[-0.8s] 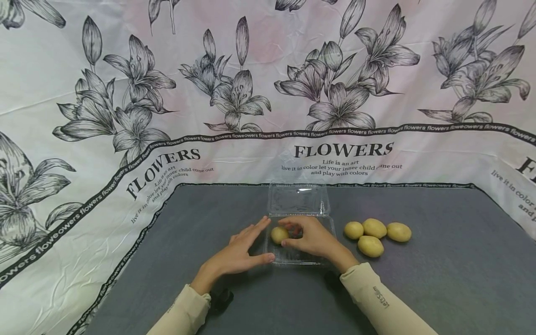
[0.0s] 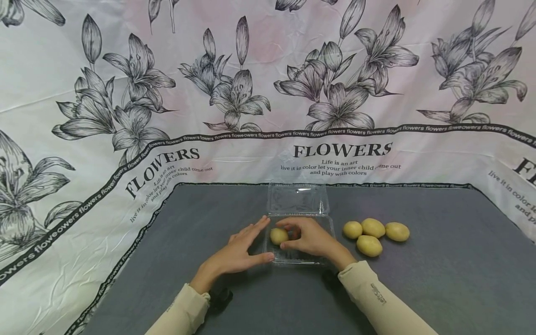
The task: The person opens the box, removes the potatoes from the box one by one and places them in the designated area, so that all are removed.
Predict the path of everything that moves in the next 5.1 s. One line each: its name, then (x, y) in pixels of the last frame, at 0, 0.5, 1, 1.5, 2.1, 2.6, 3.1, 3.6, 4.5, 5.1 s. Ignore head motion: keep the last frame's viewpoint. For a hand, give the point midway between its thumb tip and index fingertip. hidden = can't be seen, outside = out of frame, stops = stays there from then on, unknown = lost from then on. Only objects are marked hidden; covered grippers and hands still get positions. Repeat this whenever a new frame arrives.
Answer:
small yellow potato: (279, 236) (279, 239) (280, 241) (280, 243) (280, 243) (280, 238) (285, 234) (297, 229) (313, 226) (327, 227)
right hand: (282, 234) (281, 239) (280, 240) (280, 242) (280, 242) (280, 237) (286, 234) (297, 229) (314, 228) (327, 227)

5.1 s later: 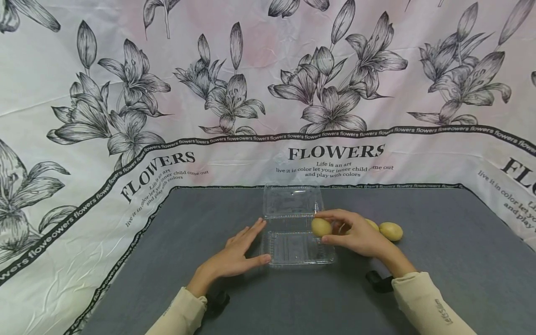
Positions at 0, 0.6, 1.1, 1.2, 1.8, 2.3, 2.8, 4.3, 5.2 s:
small yellow potato: (322, 227) (331, 227) (342, 226) (346, 225) (358, 225) (368, 227) (380, 230) (387, 247) (387, 249)
right hand: (322, 228) (332, 226) (343, 226) (345, 225) (356, 224) (368, 226) (377, 228) (386, 244) (385, 247)

